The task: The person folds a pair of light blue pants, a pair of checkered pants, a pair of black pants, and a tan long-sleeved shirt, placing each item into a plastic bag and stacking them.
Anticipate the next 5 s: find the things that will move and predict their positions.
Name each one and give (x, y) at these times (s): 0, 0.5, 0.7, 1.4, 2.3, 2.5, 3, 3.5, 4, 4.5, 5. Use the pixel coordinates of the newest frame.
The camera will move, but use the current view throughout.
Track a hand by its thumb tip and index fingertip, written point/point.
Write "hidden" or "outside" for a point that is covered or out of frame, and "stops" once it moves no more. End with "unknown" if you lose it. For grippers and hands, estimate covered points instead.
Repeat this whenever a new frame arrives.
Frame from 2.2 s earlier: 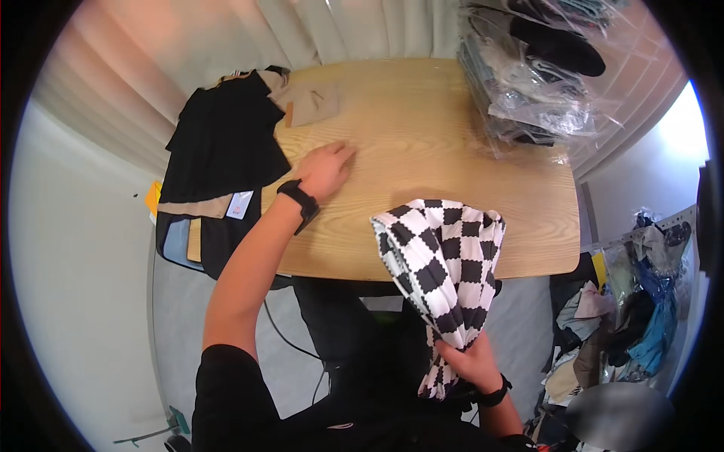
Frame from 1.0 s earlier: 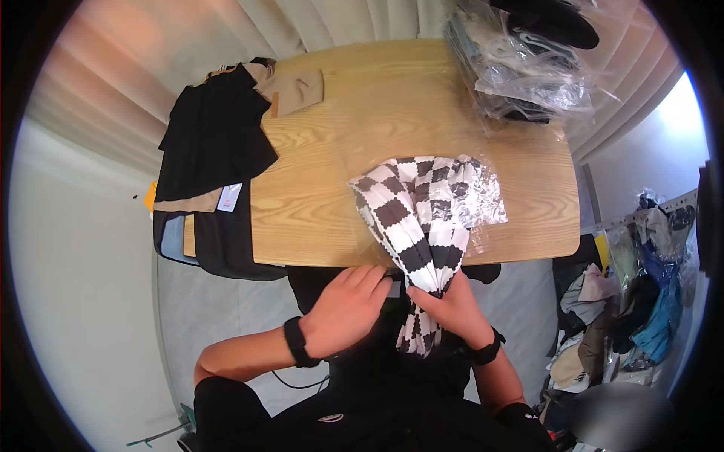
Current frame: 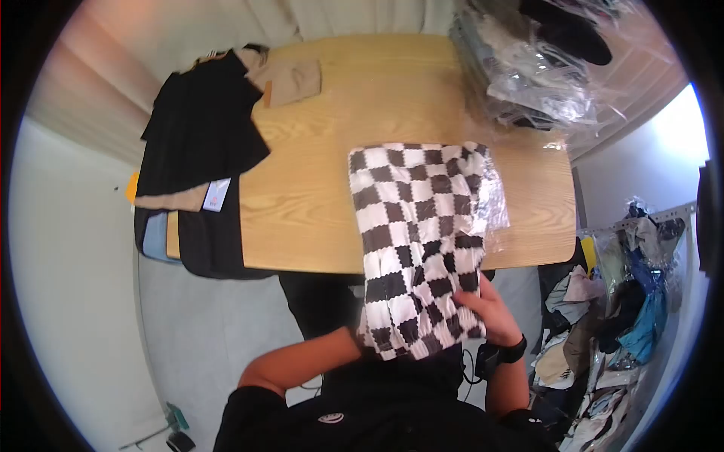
black and white checkered pants: (419, 243) (411, 180) (409, 179) (404, 161) hidden hidden hidden hidden hidden hidden outside
clear plastic bag: (424, 181) (418, 177) (417, 178) (416, 166) hidden hidden hidden hidden hidden hidden outside
left hand: (397, 283)/(428, 280) (410, 293)/(421, 265) (410, 297)/(420, 268) (394, 269)/(394, 221) (375, 250)/(375, 233) (379, 235)/(378, 221) unknown
right hand: (459, 293)/(454, 267) (468, 259)/(477, 231) (457, 255)/(463, 232) (443, 303)/(436, 283) unknown

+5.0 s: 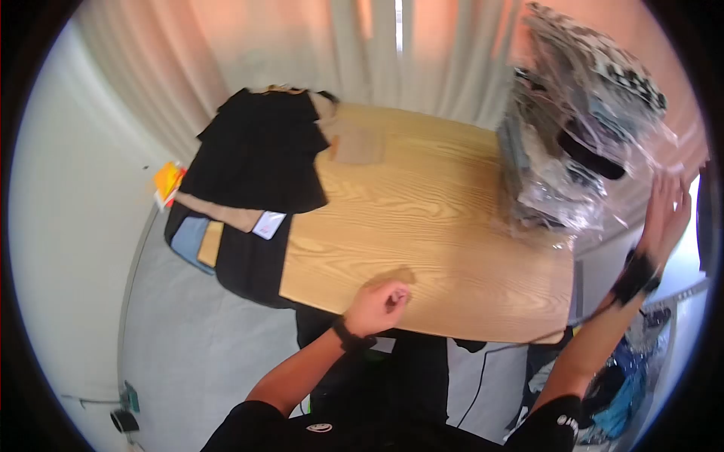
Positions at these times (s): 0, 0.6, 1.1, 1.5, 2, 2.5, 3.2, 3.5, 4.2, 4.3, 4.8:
black pants: (260, 153) (260, 153) (258, 143) (315, 209) (413, 296) (364, 276) (369, 272) (357, 276) (365, 291) (373, 286) (386, 262)
left hand: (407, 294)/(408, 289) (318, 237)/(318, 217) (323, 204)/(305, 168) (430, 284)/(446, 240) (478, 414)/(495, 394) (278, 302)/(261, 294) (277, 286)/(283, 288) (255, 303)/(261, 298) (282, 311)/(277, 304) (278, 303)/(269, 304) (311, 274)/(296, 257)
right hand: (674, 180)/(675, 170) (489, 307)/(495, 298) (480, 305)/(486, 293) (486, 303)/(490, 298) (527, 318)/(510, 303) (427, 268)/(435, 240) (447, 223)/(462, 205) (417, 217)/(426, 194) (434, 255)/(444, 233) (451, 248)/(463, 226) (417, 225)/(427, 193)

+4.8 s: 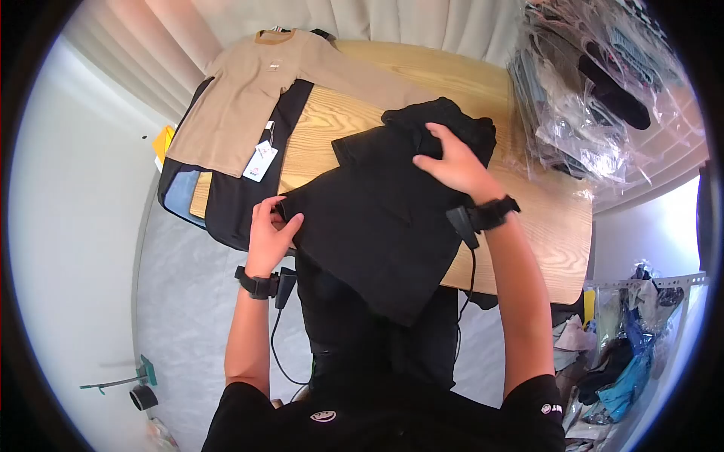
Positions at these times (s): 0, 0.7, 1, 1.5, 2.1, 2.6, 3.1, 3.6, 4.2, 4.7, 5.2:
black pants: (390, 203) (386, 209) (389, 211) (401, 237) (409, 224) (411, 231) (421, 199) (421, 195) stops
left hand: (303, 217)/(287, 199) (284, 207)/(282, 209) (276, 208)/(269, 197) (310, 264)/(312, 250) (328, 252)/(344, 243) (342, 266)/(364, 262) (371, 185)/(363, 198) (358, 189)/(354, 201) (311, 195)/(312, 207) unknown
right hand: (422, 157)/(432, 123) (433, 235)/(426, 193) (425, 303)/(404, 272) (449, 295)/(461, 278) (462, 289)/(449, 269) (467, 288)/(456, 275) (489, 231)/(485, 255) (500, 246)/(504, 234) unknown

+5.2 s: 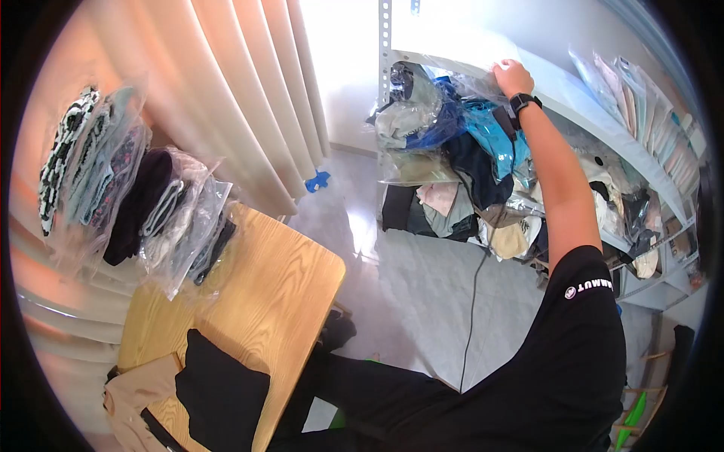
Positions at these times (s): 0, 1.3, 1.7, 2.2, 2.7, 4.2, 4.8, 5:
black pants: (223, 393) (223, 393) (227, 393) (242, 396) (262, 405) (315, 419) outside outside
clear plastic bag: (489, 59) (524, 33) (563, 133) (236, 359) (179, 410) (179, 410) (184, 401) (186, 402)
left hand: outside outside/(234, 449) (231, 447)/(216, 446) (253, 446)/(235, 445) outside/(279, 444) (219, 437)/(201, 425) (226, 433)/(221, 432) (222, 429)/(217, 433)
right hand: (498, 63)/(505, 62) (563, 61)/(561, 64) (583, 156)/(587, 127) (343, 450)/(340, 451) (282, 430)/(255, 422) (326, 407)/(301, 410) (341, 442)/outside (340, 450)/outside

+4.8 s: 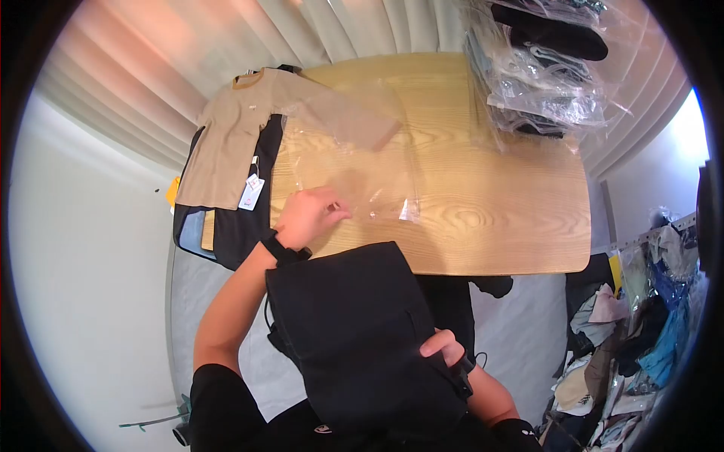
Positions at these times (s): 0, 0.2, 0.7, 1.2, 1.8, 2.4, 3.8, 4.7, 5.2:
black pants: (362, 339) (353, 339) (378, 313) (405, 308) (409, 284) (436, 258) (433, 209) (409, 153) (401, 156)
clear plastic bag: (356, 153) (362, 156) (377, 170) (377, 159) (394, 156) (405, 148) (396, 146) (399, 156) (397, 170)
left hand: (349, 216)/(345, 209) (357, 211)/(345, 207) (358, 226)/(354, 221) (352, 220)/(358, 209) (343, 311)/(357, 302) (419, 287)/(428, 267) (425, 279)/(431, 248) (428, 275)/(426, 238) (388, 301)/(398, 286)
right hand: (431, 351)/(390, 328) (423, 354)/(382, 329) (439, 325)/(408, 299) (453, 290)/(429, 279) (470, 276)/(440, 265) (488, 247)/(461, 240) (459, 292)/(460, 276) (422, 248)/(422, 212) (418, 301)/(413, 280)

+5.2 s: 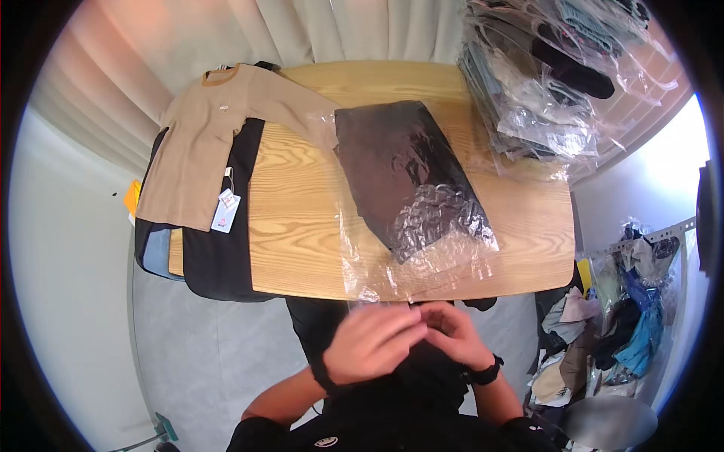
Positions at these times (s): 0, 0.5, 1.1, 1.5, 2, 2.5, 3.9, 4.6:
black pants: (405, 179) (407, 191) (416, 239) (437, 268) hidden hidden hidden hidden
clear plastic bag: (407, 198) (410, 202) (415, 247) (442, 275) hidden hidden hidden hidden
left hand: (405, 337)/(421, 325) (438, 311)/(436, 264) (438, 352)/(446, 317) (448, 404)/(469, 371) (410, 269)/(411, 254) (405, 263)/(405, 250) (405, 261)/(407, 253) (217, 243)/(216, 228)
right hand: (426, 329)/(420, 309) (440, 324)/(426, 300) (458, 318)/(445, 304) (493, 301)/(477, 298) unknown

